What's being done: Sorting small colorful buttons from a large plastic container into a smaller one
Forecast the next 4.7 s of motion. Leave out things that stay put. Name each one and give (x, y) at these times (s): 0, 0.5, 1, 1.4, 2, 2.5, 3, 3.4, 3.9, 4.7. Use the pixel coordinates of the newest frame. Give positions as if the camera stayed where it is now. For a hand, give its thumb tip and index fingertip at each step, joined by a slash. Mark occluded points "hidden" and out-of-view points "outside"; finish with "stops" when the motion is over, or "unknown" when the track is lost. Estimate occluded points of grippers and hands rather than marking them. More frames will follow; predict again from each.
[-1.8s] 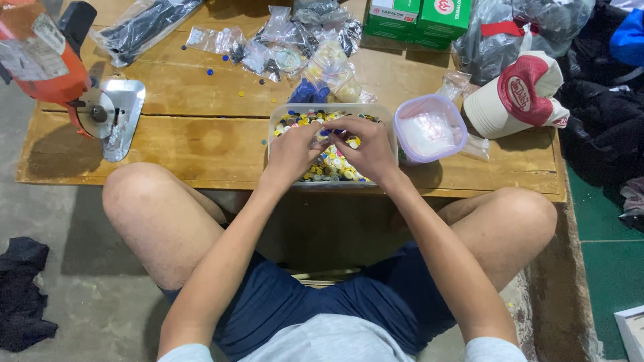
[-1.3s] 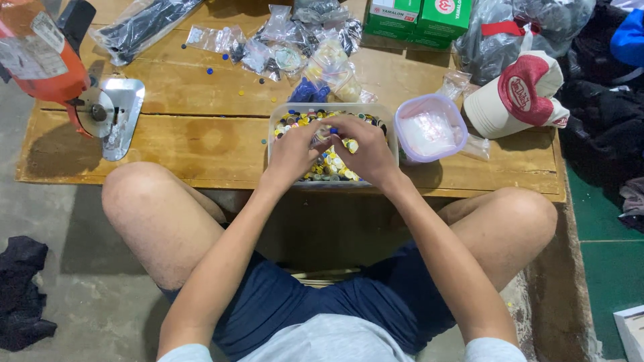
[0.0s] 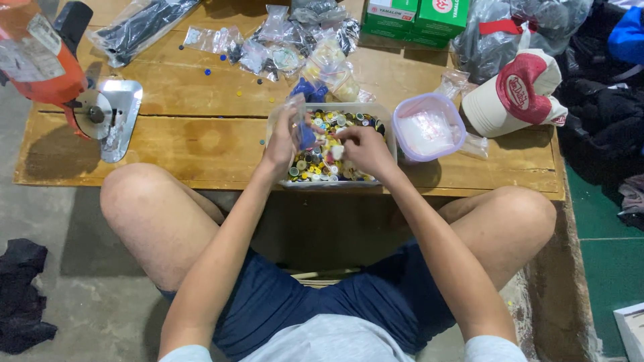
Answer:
small clear zip bag of blue buttons: (302, 125) (310, 117) (314, 131) (309, 124) (312, 127) (322, 142) (326, 142) (327, 142) (321, 133) (320, 134)
left hand: (296, 109)/(312, 110) (322, 115)/(319, 107) (327, 134)/(317, 130) (322, 122)/(310, 117) (321, 135)/(314, 123) (330, 150)/(321, 131) (338, 152)/(325, 134) (340, 151)/(327, 132) (338, 135)/(327, 122) (333, 136)/(323, 121)
right hand: (348, 146)/(337, 139) (364, 135)/(363, 128) (361, 157)/(362, 156) (338, 142)/(321, 128) (342, 139)/(328, 120) (346, 125)/(341, 111) (341, 125)/(337, 106) (338, 132)/(337, 106) (350, 120)/(350, 104) (359, 126)/(355, 100)

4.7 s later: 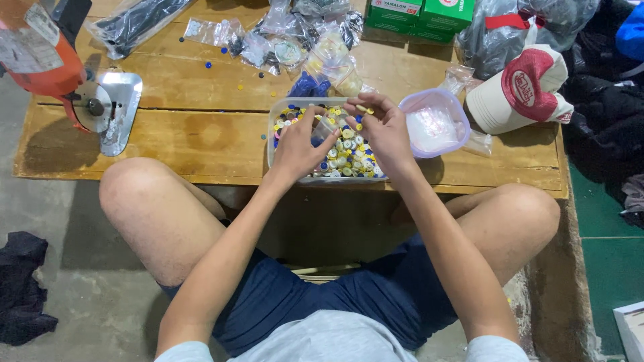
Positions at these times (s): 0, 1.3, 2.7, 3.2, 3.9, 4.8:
small clear zip bag of blue buttons: (323, 130) (324, 129) (331, 118) (332, 111) stops
left hand: (336, 131)/(326, 116) (331, 119)/(333, 106) (331, 127)/(318, 97) (311, 99)/(319, 91) (310, 102)/(311, 89) (319, 104)/(316, 99)
right hand: (363, 122)/(359, 95) (357, 116)/(353, 106) (353, 108)/(336, 116) (350, 122)/(338, 123) (345, 121)/(336, 117) (349, 118)/(342, 118)

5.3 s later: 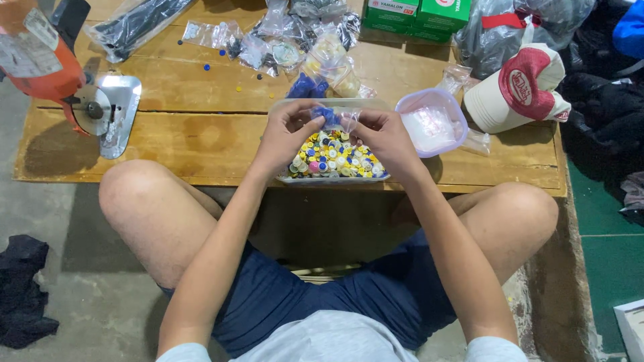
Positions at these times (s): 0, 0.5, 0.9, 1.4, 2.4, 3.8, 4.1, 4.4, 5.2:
small clear zip bag of blue buttons: (333, 118) (331, 120) (332, 122) (334, 125) (335, 124) (340, 125) (337, 125) (333, 127) (331, 135)
left hand: (323, 118)/(323, 103) (317, 111)/(326, 110) (319, 120)/(323, 112) (322, 125)/(325, 119) (323, 125)/(329, 115) (330, 127)/(333, 123) (329, 135)/(331, 123) (324, 133)/(330, 121) (337, 150)/(338, 121)
right hand: (342, 123)/(340, 122) (339, 123)/(337, 132) (345, 126)/(337, 128) (337, 129)/(336, 119) (341, 127)/(337, 124) (349, 124)/(347, 126) (347, 130)/(350, 130) (344, 131)/(338, 120) (341, 130)/(338, 122)

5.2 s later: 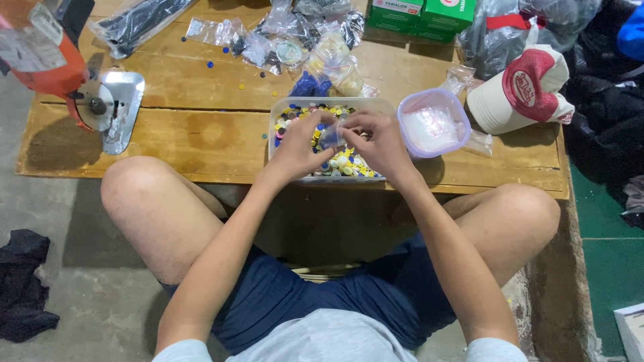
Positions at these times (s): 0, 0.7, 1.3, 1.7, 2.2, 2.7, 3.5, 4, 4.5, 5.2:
small clear zip bag of blue buttons: (331, 135) (327, 132) (321, 118) (321, 121) (322, 124) (316, 145) (307, 138) stops
left hand: (337, 149)/(338, 120) (340, 132)/(343, 130) (332, 110)/(337, 115) (330, 102)/(344, 103) (328, 141)/(328, 121) (318, 163)/(327, 147) (307, 151)/(317, 138) (310, 149)/(320, 135) (304, 154)/(312, 138) (309, 150)/(318, 138)
right hand: (341, 129)/(338, 121) (343, 111)/(343, 107) (348, 146)/(347, 139) (368, 157)/(368, 148) (356, 150)/(355, 141) (347, 152)/(348, 149) (335, 141)/(330, 137) (321, 166)/(317, 164) (332, 142)/(327, 140) (318, 156)/(315, 152)

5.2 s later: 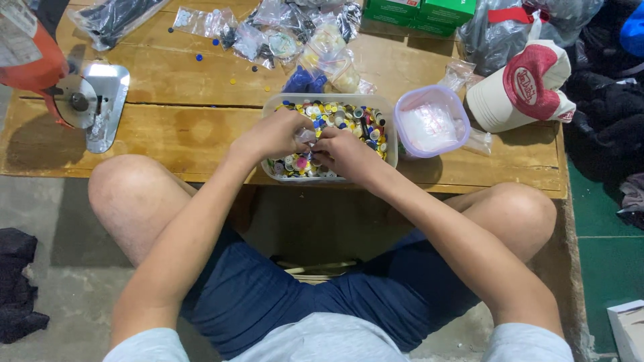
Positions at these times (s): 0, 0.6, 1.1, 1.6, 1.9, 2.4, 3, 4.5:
small clear zip bag of blue buttons: (306, 137) (301, 110) (310, 125) (306, 122) (308, 124) (316, 126) (311, 115) (317, 121)
blue button: hidden (324, 129) (334, 110) hidden hidden hidden hidden hidden
left hand: (306, 150)/(315, 137) (322, 124)/(319, 110) (317, 133)/(320, 121) (311, 129)/(313, 121) (314, 131)/(316, 123) (311, 134)/(320, 125) (330, 120)/(333, 113) (331, 134)/(325, 114)
right hand: (315, 156)/(312, 151) (324, 126)/(319, 120) (335, 109)/(333, 105) (348, 124)/(344, 122) (348, 126)/(345, 124) (345, 127)/(345, 125) (333, 124)/(332, 116) (335, 122)/(329, 110)

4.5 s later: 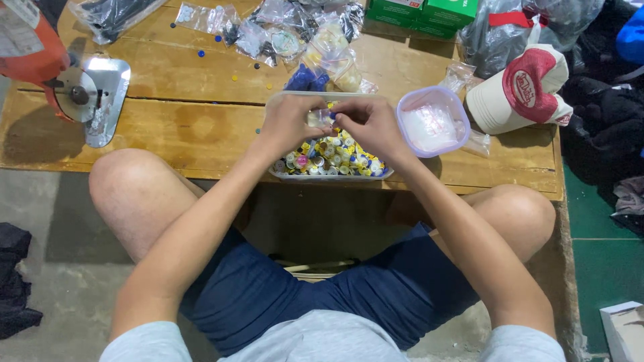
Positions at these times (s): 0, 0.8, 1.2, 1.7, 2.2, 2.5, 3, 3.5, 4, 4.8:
small clear zip bag of blue buttons: (319, 119) (318, 112) (314, 124) (312, 121) (313, 127) (311, 119) (315, 127) (314, 122) (309, 111) (308, 104)
left hand: (332, 132)/(327, 111) (336, 118)/(330, 113) (318, 135)/(322, 124) (314, 126)/(320, 116) (316, 134)/(322, 126) (312, 120)/(320, 115) (310, 133)/(318, 127) (321, 123)/(327, 119) (330, 111)/(334, 108) (336, 101)/(330, 98)
right hand: (337, 119)/(330, 108) (341, 104)/(334, 96) (340, 120)/(338, 118) (342, 125)/(341, 120) (345, 131)/(347, 127) (346, 126)/(345, 125) (348, 123)/(344, 117) (342, 124)/(336, 116) (330, 120)/(328, 107) (331, 117)/(329, 106)

